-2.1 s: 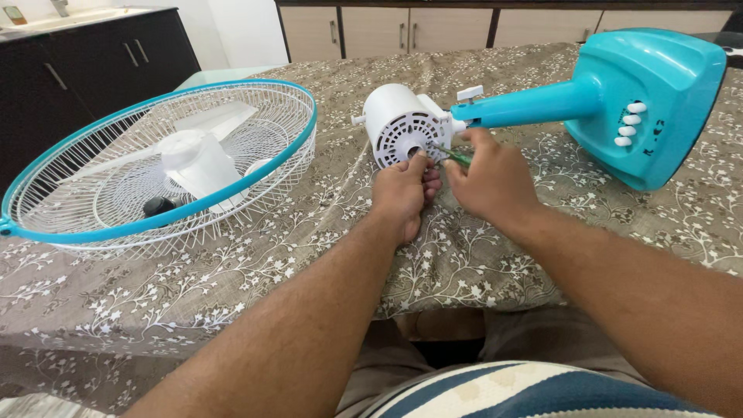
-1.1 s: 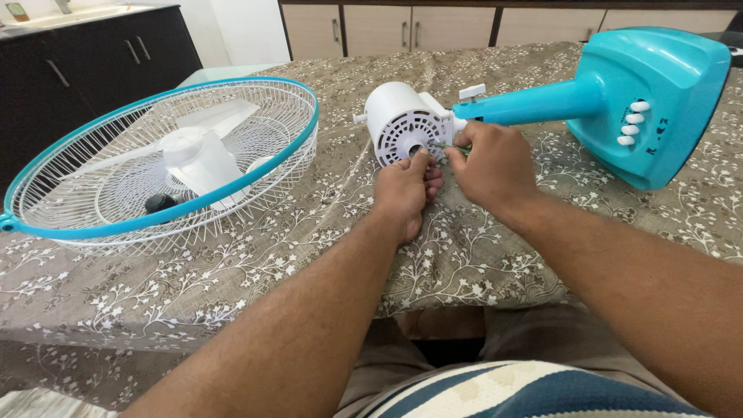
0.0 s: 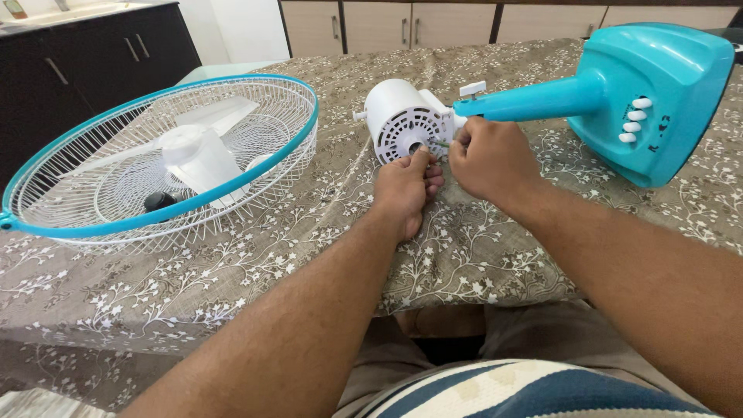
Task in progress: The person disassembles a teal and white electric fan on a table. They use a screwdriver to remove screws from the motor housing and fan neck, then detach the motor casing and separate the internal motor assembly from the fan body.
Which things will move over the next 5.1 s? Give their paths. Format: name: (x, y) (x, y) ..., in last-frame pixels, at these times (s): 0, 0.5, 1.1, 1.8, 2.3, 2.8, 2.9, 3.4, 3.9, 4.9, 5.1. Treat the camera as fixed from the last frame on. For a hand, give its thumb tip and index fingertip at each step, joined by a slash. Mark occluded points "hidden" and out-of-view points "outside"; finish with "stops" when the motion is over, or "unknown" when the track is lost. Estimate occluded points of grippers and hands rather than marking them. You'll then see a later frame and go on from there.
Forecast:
green-handled screwdriver: (446, 144) (445, 143) (448, 144) (454, 177) (464, 184) stops
small metal screw: hidden hidden hidden hidden hidden hidden hidden hidden (437, 143) (442, 186) (437, 196)
left hand: (424, 149)/(436, 163) (425, 150)/(436, 163) (425, 150)/(435, 164) (425, 149)/(437, 163) (426, 150)/(437, 162) (425, 151)/(435, 163) (426, 152)/(435, 164) (427, 153)/(435, 163) (426, 153)/(435, 162) (441, 182)/(446, 194) (437, 193)/(445, 196)
right hand: (454, 141)/(462, 142) (461, 145)/(456, 148) (461, 151)/(454, 144) (461, 183)/(466, 174) (428, 147)/(438, 139) (429, 145)/(436, 140) (430, 145)/(437, 140) (432, 150)/(439, 136) (438, 149)/(446, 140) (449, 196)/(454, 187) (445, 204)/(445, 190)

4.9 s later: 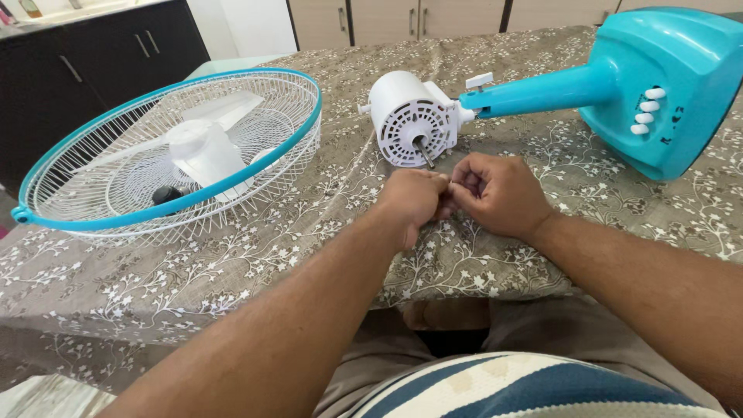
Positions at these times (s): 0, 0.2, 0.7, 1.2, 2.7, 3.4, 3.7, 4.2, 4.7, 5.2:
white wing knob bolt: (478, 81) (478, 81) (478, 81) (478, 81) (481, 78) (490, 78) (484, 78) (486, 80) (502, 56) (504, 59)
left hand: (446, 176)/(452, 188) (443, 187)/(451, 191) (347, 185)/(348, 173) (311, 183)/(318, 173) (460, 103)/(435, 78) (459, 106)/(436, 86) (459, 105)/(436, 87) (459, 104)/(436, 87) (459, 104)/(438, 88) (453, 94)/(434, 72)
right hand: (455, 190)/(459, 181) (450, 198)/(451, 184) (443, 196)/(460, 195) (444, 194)/(460, 193) (475, 91)/(475, 75) (484, 98)/(476, 80) (508, 81)/(495, 83) (511, 61)/(499, 64) (511, 76)/(500, 76) (494, 74)/(491, 65)

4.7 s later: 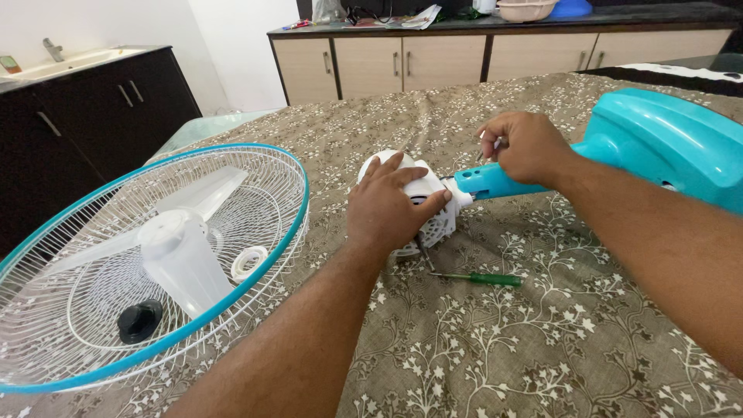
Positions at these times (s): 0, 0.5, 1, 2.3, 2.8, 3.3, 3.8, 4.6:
green-handled screwdriver: (479, 278) (479, 278) (479, 278) (479, 278) (479, 278) (479, 278) (479, 278) (516, 153)
teal fan body with white motor: (569, 160) (569, 160) (569, 160) (569, 160) (555, 170) stops
white wing knob bolt: (488, 139) (491, 151) (421, 232) (310, 304) (310, 304) (310, 304) (310, 304) hidden
left hand: (448, 198)/(424, 175) (441, 191)/(419, 165) (413, 237)/(414, 230) (426, 243)/(436, 261) (415, 219)/(430, 245) (394, 236)/(409, 260) (406, 258)/(385, 302) (459, 196)/(440, 162)
right hand: (498, 156)/(487, 156) (481, 164)/(477, 151) (427, 236)/(437, 215) (551, 160)/(537, 188) (565, 152)/(550, 164) (561, 158)/(547, 168) (499, 244)/(507, 250) (522, 129)/(519, 141)

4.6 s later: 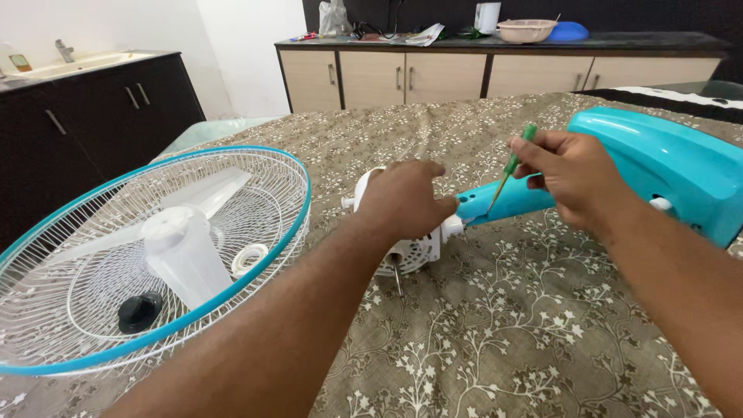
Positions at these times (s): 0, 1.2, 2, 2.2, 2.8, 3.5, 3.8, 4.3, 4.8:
green-handled screwdriver: (512, 165) (469, 153) (458, 158) (464, 155) (460, 157) (456, 164) stops
left hand: (457, 204)/(439, 171) (452, 240)/(431, 213) (451, 240)/(429, 216) (457, 215)/(433, 192) (460, 144)/(468, 125) (466, 153)/(451, 149) (458, 148)/(470, 132) (465, 140)/(470, 123) (460, 132)/(465, 134)
right hand: (518, 143)/(515, 154) (459, 142)/(468, 144) (456, 157)/(448, 152) (465, 149)/(456, 147) (462, 159)/(454, 160) (454, 177)/(448, 171) (460, 171)/(450, 172) (457, 175)/(451, 173) (452, 172)/(449, 166)

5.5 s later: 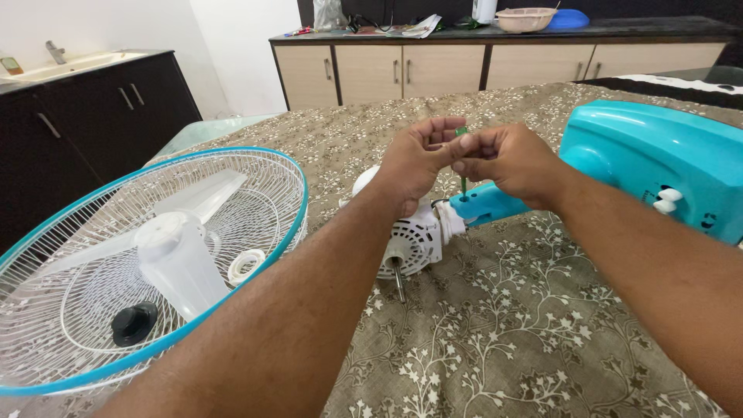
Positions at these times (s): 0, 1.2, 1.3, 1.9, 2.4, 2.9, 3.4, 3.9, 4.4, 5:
green-handled screwdriver: (462, 160) (464, 159) (462, 161) (460, 161) (458, 165) (465, 172) (430, 139) (479, 246) (489, 201) (418, 143)
teal fan body with white motor: (556, 179) (556, 179) (556, 179) (556, 179) (556, 179) (556, 179) (556, 179) (553, 186) (551, 189) (543, 189)
left hand: (465, 142)/(463, 128) (462, 138)/(473, 128) (464, 137)/(478, 133) (458, 131)/(477, 135) (457, 129)/(469, 135) (469, 140)/(477, 137) (428, 103)/(439, 109) (499, 250)/(497, 265) (500, 217)/(487, 210) (426, 124)/(432, 139)
right hand: (459, 171)/(452, 158) (460, 170)/(457, 163) (463, 166)/(451, 158) (461, 165)/(446, 161) (457, 166)/(449, 164) (459, 162)/(452, 167) (507, 176)/(513, 201) (508, 196)/(467, 224) (506, 187)/(460, 198) (505, 188)/(456, 224)

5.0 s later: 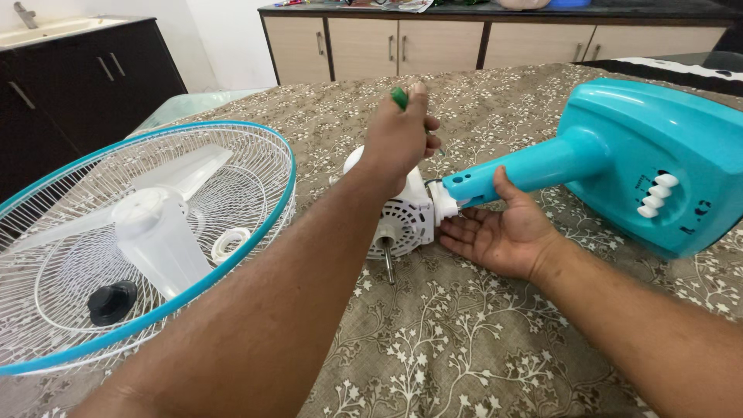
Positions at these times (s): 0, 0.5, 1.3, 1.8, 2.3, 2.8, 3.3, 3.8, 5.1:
green-handled screwdriver: (412, 116) (436, 132) (444, 132) (458, 132) (460, 135) (457, 133) (458, 133) (459, 136) (453, 138)
left hand: (422, 95)/(428, 112) (442, 130)/(438, 121) (445, 129)/(449, 116) (461, 138)/(469, 141) (463, 137)/(471, 139) (459, 143)/(467, 133) (462, 145)/(463, 143) (465, 149)/(464, 145) (464, 150)/(456, 148)
right hand: (502, 164)/(450, 202) (498, 169)/(451, 201) (493, 169)/(450, 204) (494, 145)/(500, 158) (457, 114)/(461, 104) (462, 116)/(449, 94) (459, 112)/(446, 92) (453, 120)/(447, 101) (461, 119)/(454, 97)

